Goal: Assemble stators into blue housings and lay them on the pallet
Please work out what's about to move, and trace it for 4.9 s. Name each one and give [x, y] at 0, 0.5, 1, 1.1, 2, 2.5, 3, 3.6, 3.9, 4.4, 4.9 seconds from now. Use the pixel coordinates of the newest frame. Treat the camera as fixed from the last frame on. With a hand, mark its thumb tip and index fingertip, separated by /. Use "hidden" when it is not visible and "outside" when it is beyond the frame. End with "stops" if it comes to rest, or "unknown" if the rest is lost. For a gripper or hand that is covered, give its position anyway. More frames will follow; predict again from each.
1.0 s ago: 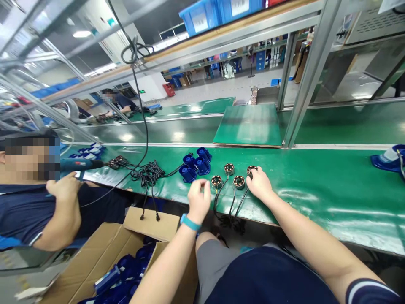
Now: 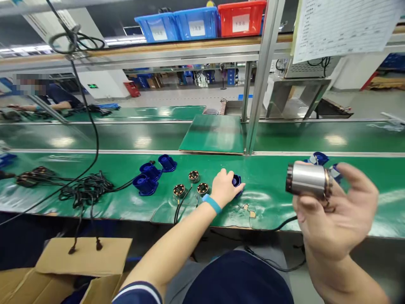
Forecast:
copper-wound stator with black cord: [309, 182] [246, 182] [234, 190] [234, 192] [230, 194] [231, 172] [239, 164] [246, 174] [292, 157] [304, 161] [304, 161]
blue plastic housing: [235, 182] [234, 190] [229, 195] [230, 196] [230, 196] [230, 175] [234, 167] [244, 178] [290, 161] [302, 165] [302, 165]
left hand: [243, 184]/[232, 178] [242, 198]/[232, 181] [230, 199]/[227, 192] [230, 199]/[227, 192] [245, 251]/[243, 239] [243, 224]/[246, 226] [250, 242]/[247, 234] [273, 264]/[265, 241] outside/[354, 259] [162, 198]/[166, 199] [164, 166]/[163, 164]
right hand: [296, 198]/[338, 169] [237, 186]/[242, 172] [226, 198]/[226, 184] [226, 199]/[226, 185] [228, 205]/[230, 192] [227, 178]/[230, 167] [225, 173]/[232, 164] [240, 180]/[245, 172] [282, 165]/[288, 155] [247, 171]/[255, 163] [199, 201]/[197, 196]

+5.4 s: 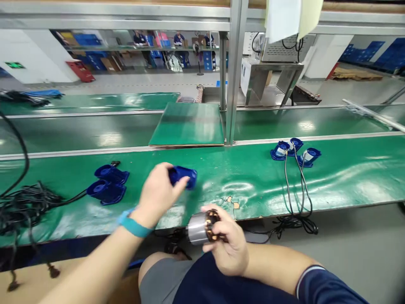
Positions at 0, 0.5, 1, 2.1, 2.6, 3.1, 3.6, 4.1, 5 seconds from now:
copper-wound stator with black cord: [204, 227] [194, 197] [183, 204] [201, 198] [209, 194] [213, 191] [250, 159] stops
copper-wound stator with black cord: [169, 175] [169, 175] [169, 175] [169, 175] [169, 175] [169, 175] [169, 175] [168, 175] [203, 245]
blue plastic housing: [182, 177] [193, 204] [187, 208] [198, 199] [208, 195] [212, 191] [245, 164] [245, 168] [245, 168]
blue plastic housing: [106, 192] [106, 192] [106, 192] [106, 192] [106, 192] [106, 192] [106, 192] [102, 192] [106, 212]
left hand: [185, 176]/[172, 168] [202, 217]/[186, 193] [195, 214]/[183, 200] [230, 243]/[228, 242] unknown
right hand: [205, 245]/[208, 234] [183, 213]/[192, 202] [176, 215]/[179, 213] [190, 210]/[196, 191] [195, 205]/[203, 190] [199, 204]/[205, 192] [243, 160]/[250, 154] [152, 184]/[161, 178] [190, 269]/[197, 265]

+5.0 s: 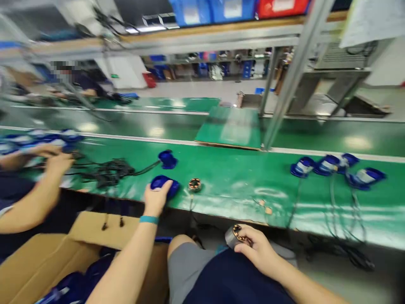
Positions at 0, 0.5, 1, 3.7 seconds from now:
copper-wound stator with black cord: [237, 236] [261, 266] [267, 255] hidden
blue plastic housing: [165, 187] [244, 221] [281, 208] [241, 188]
left hand: [173, 182]/[161, 183] [260, 223]/[258, 209] [293, 221]/[273, 197] [245, 195]/[226, 183]
right hand: [236, 247]/[241, 247] [262, 279]/[266, 273] [266, 263]/[267, 265] unknown

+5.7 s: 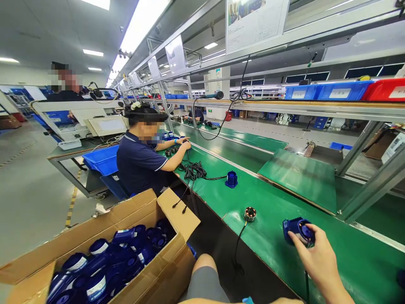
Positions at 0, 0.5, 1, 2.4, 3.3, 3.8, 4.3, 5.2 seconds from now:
copper-wound stator with black cord: [305, 231] [304, 235] [333, 231] [349, 233] stops
copper-wound stator with black cord: [250, 215] [250, 215] [250, 215] [301, 251] [279, 226] [280, 228] [283, 231] [283, 232]
blue plastic housing: [298, 231] [298, 235] [329, 233] [345, 238] stops
blue plastic housing: [232, 179] [232, 179] [232, 179] [270, 220] [274, 231] [275, 235] stops
right hand: [288, 234]/[298, 227] [292, 232]/[300, 228] [326, 228]/[337, 226] [306, 256]/[310, 251] [277, 230]/[277, 217] [280, 233]/[279, 225] [285, 236]/[282, 219] [286, 235]/[287, 221]

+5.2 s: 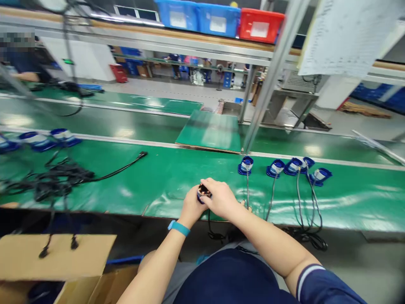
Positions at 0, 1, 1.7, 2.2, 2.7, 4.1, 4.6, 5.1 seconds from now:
copper-wound stator with black cord: [204, 191] [201, 196] [200, 199] [199, 196] [212, 182] [220, 177] [219, 173] [259, 196]
blue plastic housing: [201, 196] [201, 199] [199, 203] [198, 200] [210, 184] [218, 180] [218, 175] [257, 199]
left hand: [207, 197]/[204, 187] [205, 199]/[200, 190] [207, 244]/[203, 229] [217, 262]/[219, 270] [218, 246]/[222, 251] unknown
right hand: [201, 196]/[200, 182] [201, 198]/[193, 185] [196, 207]/[197, 193] [196, 203]/[197, 192] [206, 190]/[208, 180] [214, 182]/[219, 172] [218, 171]/[219, 169] [253, 191]/[256, 187]

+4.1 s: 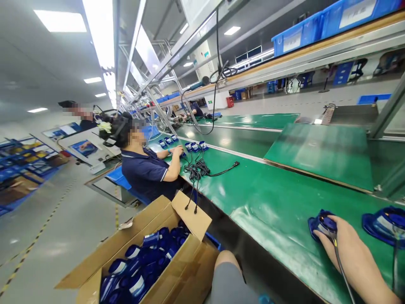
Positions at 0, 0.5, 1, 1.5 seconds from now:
copper-wound stator with black cord: [327, 224] [323, 215] outside [384, 205]
blue plastic housing: [321, 225] [321, 216] outside [382, 207]
right hand: [317, 229]/[326, 216] [324, 213]/[325, 209] outside outside

